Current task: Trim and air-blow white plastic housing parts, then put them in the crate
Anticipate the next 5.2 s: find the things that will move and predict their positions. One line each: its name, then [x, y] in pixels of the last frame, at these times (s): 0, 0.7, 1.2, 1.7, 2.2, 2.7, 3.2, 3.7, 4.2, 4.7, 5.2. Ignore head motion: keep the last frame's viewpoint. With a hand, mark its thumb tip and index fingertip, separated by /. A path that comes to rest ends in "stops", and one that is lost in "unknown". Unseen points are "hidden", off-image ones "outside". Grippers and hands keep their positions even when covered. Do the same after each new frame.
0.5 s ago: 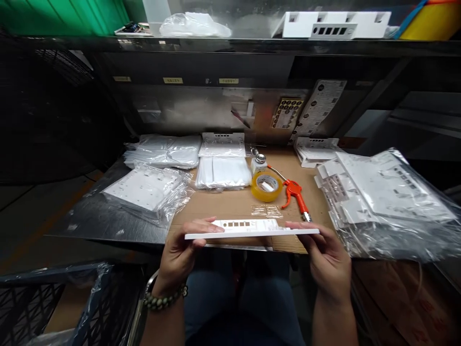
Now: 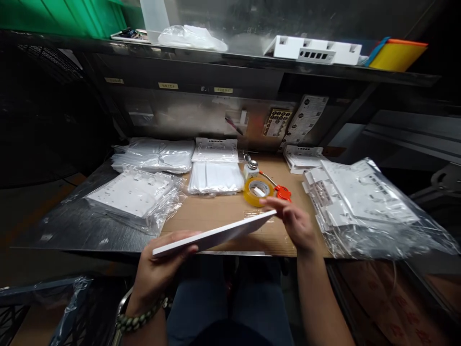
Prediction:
white plastic housing panel: [215, 234] [208, 215] [207, 216] [211, 219] [217, 216] [233, 212] [210, 213] [199, 217] [206, 211] stops
small white wipe: hidden [237, 198] [229, 208] [235, 201] [281, 178] [274, 184] [268, 189] [253, 163] [186, 249] [183, 255] [200, 243]
left hand: [196, 245]/[199, 237] [202, 235]/[207, 224] [204, 236]/[213, 223] [207, 238]/[217, 226] [204, 234]/[206, 226] [183, 244]/[194, 205] [171, 206]/[188, 190] [170, 211]/[186, 195] [187, 202]/[204, 193] [191, 203]/[208, 193] [180, 202]/[199, 192]
right hand: [277, 204]/[263, 199] [242, 201]/[240, 197] [231, 210]/[228, 212] [236, 208]/[233, 211] [282, 176]/[280, 179] [291, 190]/[280, 197] [269, 188]/[266, 187] [251, 157]/[255, 159] [189, 252]/[186, 248] [191, 255]/[186, 252] [204, 245]/[200, 243]

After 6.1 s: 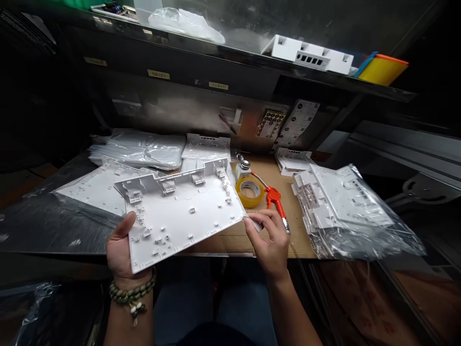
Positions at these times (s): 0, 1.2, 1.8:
white plastic housing panel: [184, 213] [195, 240] [213, 229]
small white wipe: [246, 219] [250, 188] [235, 190]
left hand: [130, 210]/[143, 192] [149, 242]/[154, 234] [201, 227]/[185, 199]
right hand: [250, 218]/[249, 215] [251, 191]/[248, 189] [238, 194]/[238, 192]

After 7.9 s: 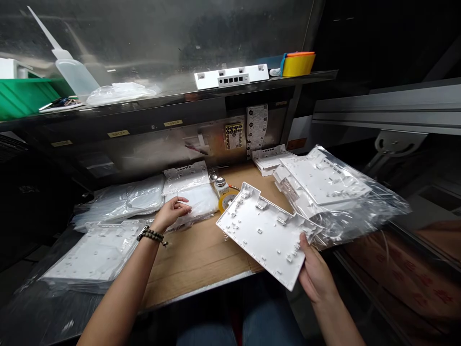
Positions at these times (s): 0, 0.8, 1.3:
white plastic housing panel: [267, 232] [218, 222] [221, 221]
right hand: [299, 231]/[289, 226] [231, 224]/[228, 218] [234, 227]/[230, 222]

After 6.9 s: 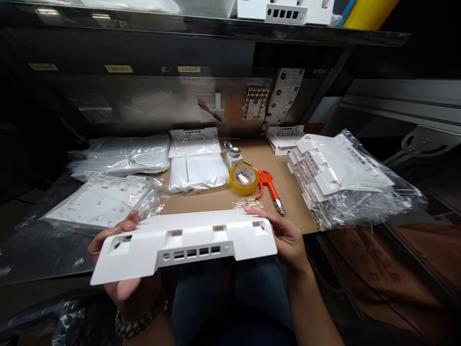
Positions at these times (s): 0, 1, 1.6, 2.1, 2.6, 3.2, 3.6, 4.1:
white plastic housing panel: [187, 242] [197, 234] [168, 233] [158, 231] [170, 229] [163, 223] [188, 232] [191, 233]
small white wipe: hidden hidden [240, 170] [182, 231] [170, 254] [203, 251] [252, 194] [255, 197]
left hand: [115, 289]/[120, 233] [142, 228]/[165, 217] [113, 252]/[120, 229] [115, 254]/[108, 229] [128, 243]/[132, 220] [82, 255]/[125, 218] [61, 287]/[126, 220] [69, 286]/[146, 220]
right hand: [257, 229]/[255, 209] [249, 208]/[240, 199] [237, 177]/[236, 172] [188, 236]/[182, 232] [176, 257]/[172, 252] [202, 257]/[200, 247] [255, 191]/[249, 189] [255, 196]/[250, 193]

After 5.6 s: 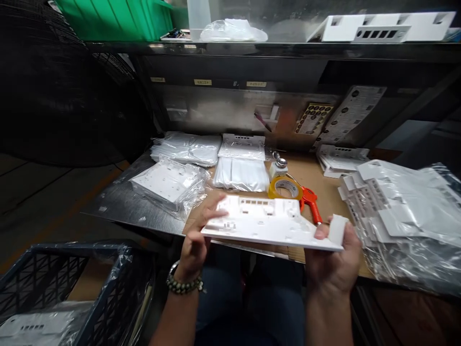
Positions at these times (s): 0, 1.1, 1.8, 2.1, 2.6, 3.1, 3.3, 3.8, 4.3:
white plastic housing panel: [270, 223] [244, 209] [242, 210] [236, 207] [226, 214] [218, 230] [227, 235] [241, 227] [259, 221]
small white wipe: hidden [235, 248] [224, 261] [301, 225] [288, 226] [299, 194] [292, 187] [291, 192] [260, 193]
left hand: [193, 225]/[223, 210] [215, 194]/[236, 184] [212, 195]/[229, 186] [194, 195]/[215, 187] [184, 198]/[196, 184] [177, 211]/[186, 199] [185, 215]/[192, 196] [213, 214]/[220, 190] [257, 213]/[245, 187]
right hand: [348, 223]/[327, 220] [240, 254]/[235, 245] [229, 264]/[224, 263] [301, 230]/[304, 228] [290, 228]/[287, 224] [307, 198]/[301, 197] [295, 192]/[291, 189] [295, 196]/[292, 193] [266, 197]/[263, 189]

